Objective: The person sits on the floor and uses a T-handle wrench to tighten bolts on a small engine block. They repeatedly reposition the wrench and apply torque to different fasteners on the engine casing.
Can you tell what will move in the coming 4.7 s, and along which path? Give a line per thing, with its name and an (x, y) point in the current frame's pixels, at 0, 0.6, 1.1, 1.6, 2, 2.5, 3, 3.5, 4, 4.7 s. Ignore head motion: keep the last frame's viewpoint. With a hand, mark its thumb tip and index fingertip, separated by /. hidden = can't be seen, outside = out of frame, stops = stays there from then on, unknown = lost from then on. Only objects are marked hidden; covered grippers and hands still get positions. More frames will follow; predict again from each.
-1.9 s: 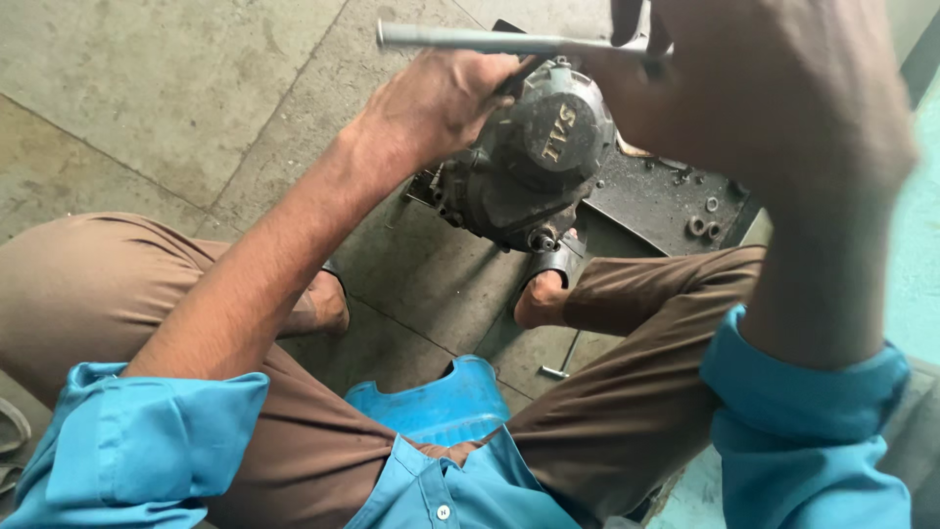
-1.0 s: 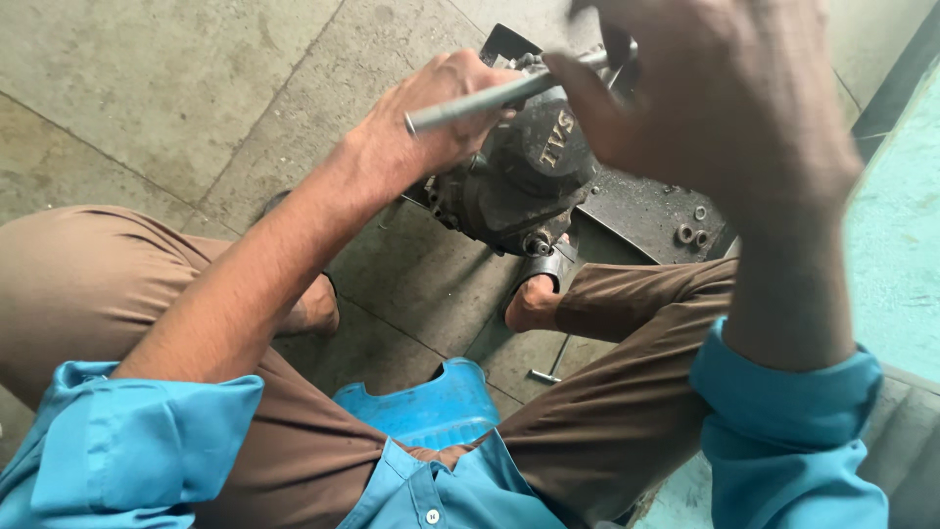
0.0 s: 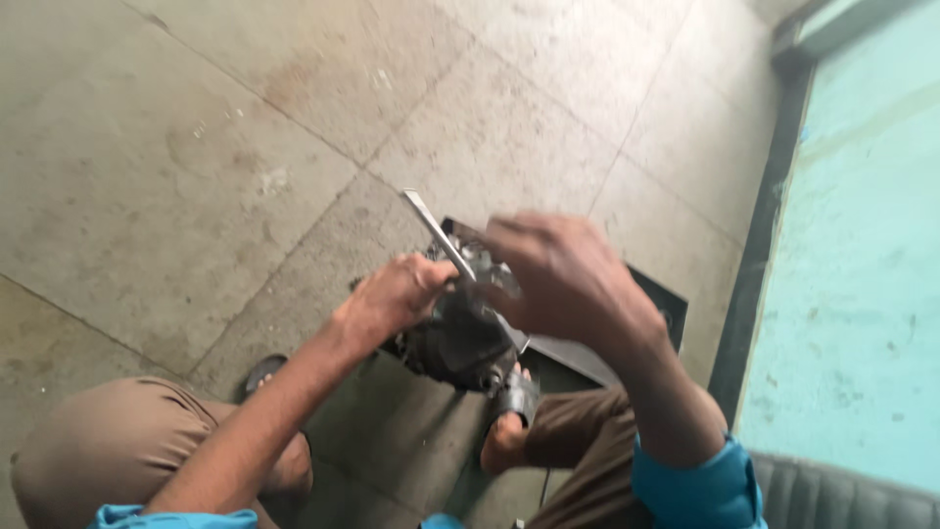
large T-handle wrench: (464, 273) (460, 272) (456, 293) (461, 275) (457, 264) (462, 258) (449, 268) (443, 259) (454, 266) (457, 276)
left hand: (444, 287)/(455, 279) (449, 286)/(447, 285) (457, 285)/(441, 300) (459, 283)/(446, 289) stops
right hand: (487, 280)/(462, 233) (450, 282)/(478, 277) (439, 262)/(463, 267) (447, 259)/(484, 268) (447, 267)/(478, 268) (448, 262)/(480, 263) (439, 267)/(461, 264) (430, 255)/(463, 269) (441, 263)/(475, 269) (448, 249)/(471, 260)

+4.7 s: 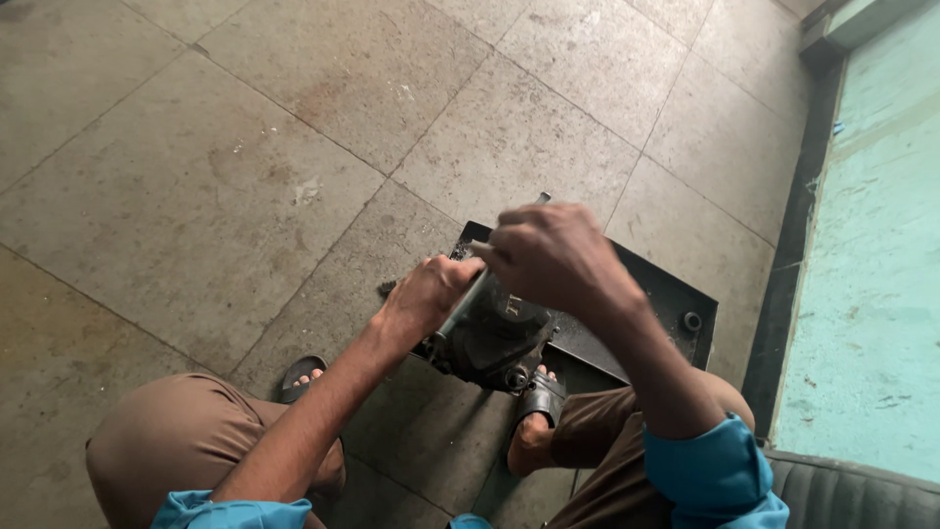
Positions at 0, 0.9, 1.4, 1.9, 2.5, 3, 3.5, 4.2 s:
large T-handle wrench: (486, 273) (486, 282) (482, 272) (479, 261) (483, 272) (485, 252) (486, 252) (497, 254)
left hand: (478, 278)/(473, 281) (481, 286)/(467, 284) (481, 279)/(462, 281) (475, 277)/(466, 280) (484, 270)/(474, 277) (486, 266)/(487, 256) (480, 266)/(483, 256) (490, 265)/(492, 255)

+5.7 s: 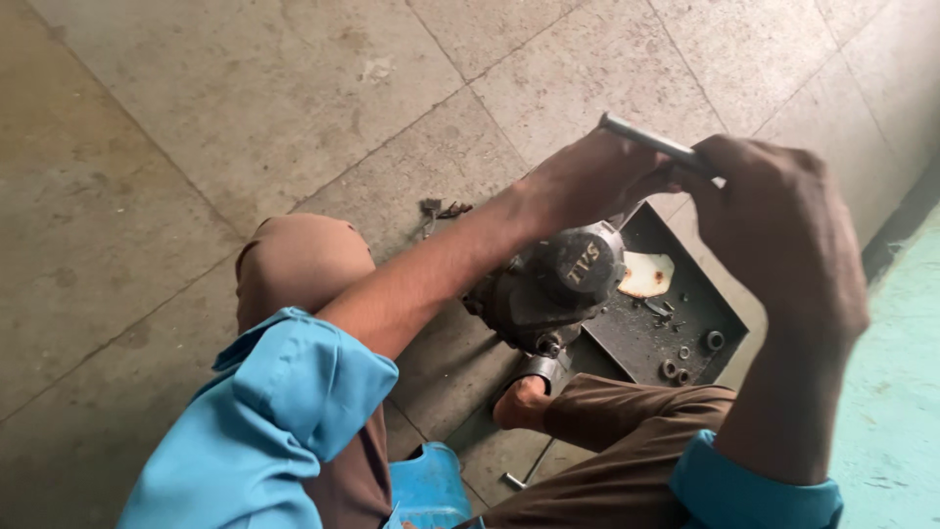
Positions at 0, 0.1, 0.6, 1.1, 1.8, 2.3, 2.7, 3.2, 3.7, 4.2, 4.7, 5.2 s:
large T-handle wrench: (679, 159) (683, 161) (682, 170) (677, 168) (678, 185) (677, 175) (675, 188) (685, 186) (683, 187) (672, 190) (686, 178) (666, 180)
left hand: (688, 174)/(675, 170) (672, 184)/(660, 178) (673, 191)/(663, 179) (667, 184)/(659, 172) (663, 182)/(662, 179) (657, 186)/(645, 185) (660, 197)/(649, 194) (647, 179)/(650, 183) (655, 194)/(641, 199) (648, 199)/(647, 193) (636, 178)/(623, 187) (641, 190)/(628, 193)
right hand: (687, 169)/(700, 179) (681, 170)/(691, 179) (680, 176)/(688, 179) (678, 175)/(682, 170) (667, 166)/(685, 132) (674, 177)/(705, 178) (694, 184)/(708, 129) (712, 181)/(726, 164) (715, 198)/(728, 162) (693, 181)/(727, 123) (697, 176)/(720, 191) (689, 178)/(698, 142)

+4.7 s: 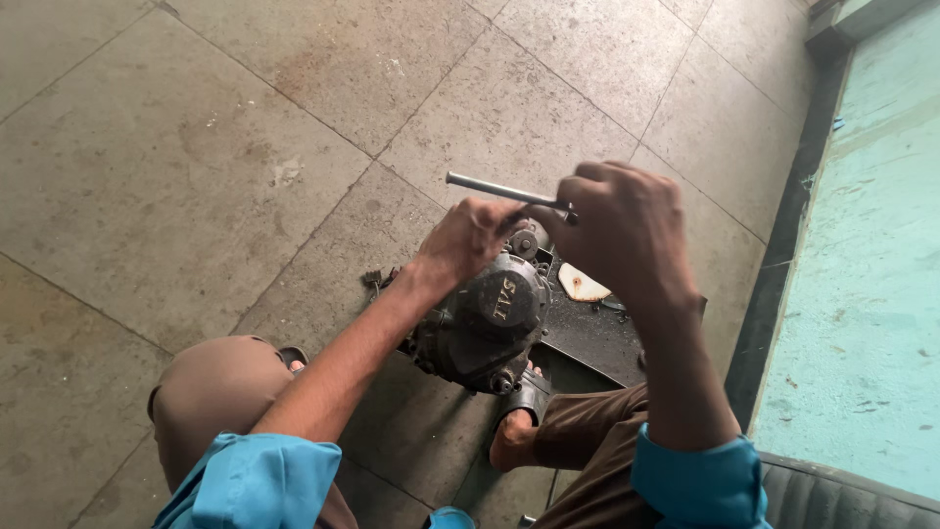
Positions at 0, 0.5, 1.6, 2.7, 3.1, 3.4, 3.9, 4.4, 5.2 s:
large T-handle wrench: (546, 206) (530, 213) (527, 221) (527, 224) (529, 218) (535, 216) (527, 219) (522, 213) (524, 222)
right hand: (537, 209)/(562, 214) (533, 212)/(529, 181) (521, 189)/(550, 226) (527, 204)/(568, 226) (529, 197)/(566, 229) (532, 232)/(542, 213) (525, 233)/(541, 210) (528, 220)/(540, 194) (524, 202)/(568, 232)

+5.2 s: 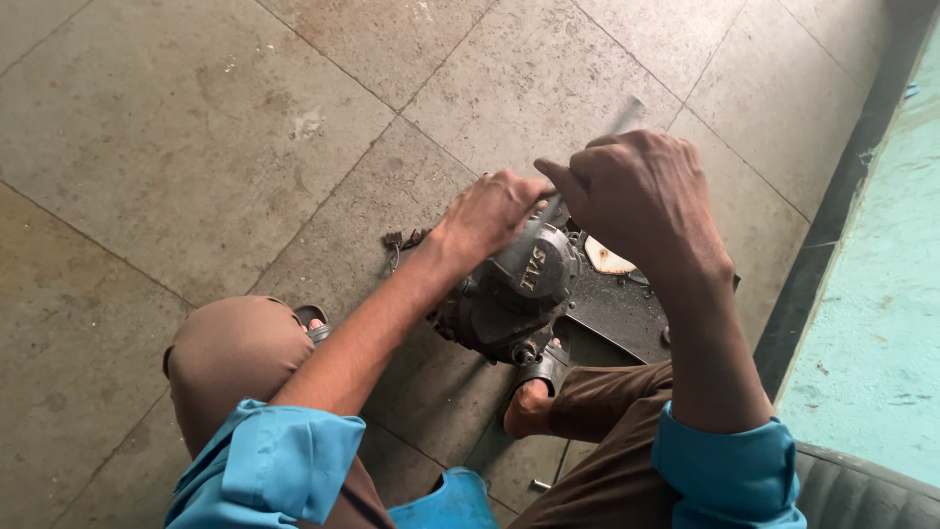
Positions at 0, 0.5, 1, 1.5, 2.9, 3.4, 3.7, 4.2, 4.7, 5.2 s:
large T-handle wrench: (552, 197) (543, 200) (556, 199) (555, 188) (561, 183) (560, 189) (553, 193) (574, 170) (548, 162) (558, 134)
left hand: (533, 203)/(539, 203) (537, 190)/(531, 202) (532, 194)/(530, 202) (524, 193)/(523, 205) (553, 200)/(556, 190) (540, 189)/(544, 201) (546, 196)/(556, 193) (495, 194)/(501, 196) (525, 369)/(498, 368) outside
right hand: (556, 175)/(601, 209) (554, 169)/(583, 204) (551, 176)/(590, 209) (552, 193)/(585, 196) (544, 174)/(583, 194) (563, 197)/(577, 188) (554, 156)/(590, 193) (573, 172)/(578, 157) (573, 146)/(582, 131) (592, 122)/(605, 98)

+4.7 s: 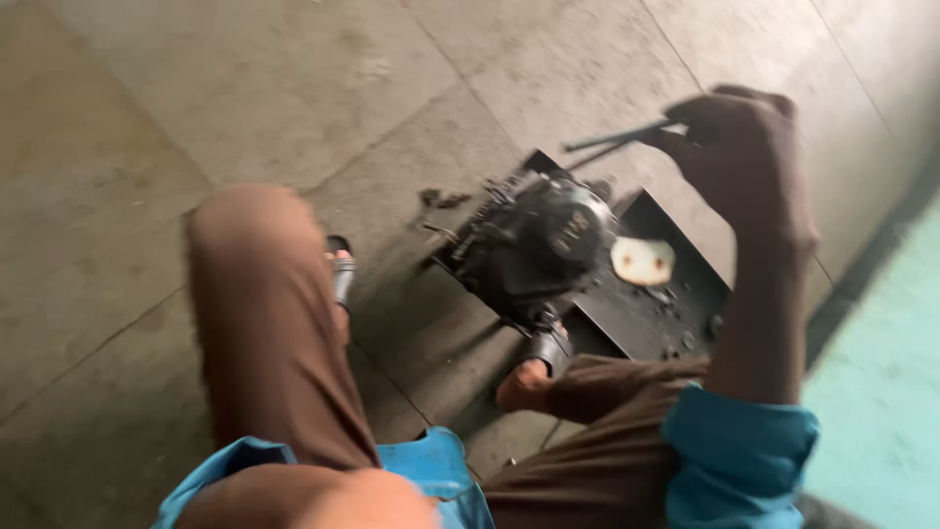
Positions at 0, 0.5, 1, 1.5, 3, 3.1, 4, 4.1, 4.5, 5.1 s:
large T-handle wrench: (624, 143) (632, 129) (643, 119) (661, 116) (609, 169) (620, 157) (624, 174) (625, 174) (627, 176) (634, 164)
left hand: (566, 313)/(539, 305) outside outside/(557, 525) outside/(541, 507) (602, 196)/(614, 168) (609, 184)/(606, 178) (609, 188)/(608, 193) (605, 191)/(606, 197) (609, 187)/(607, 191) (594, 186)/(606, 196)
right hand: (654, 132)/(667, 119) (670, 124)/(690, 103) (668, 112)/(689, 107) (662, 121)/(675, 117) (607, 157)/(624, 188) (627, 163)/(626, 157) (618, 153)/(641, 162) (621, 174)/(644, 141) (615, 161)/(655, 188) (632, 171)/(660, 158)

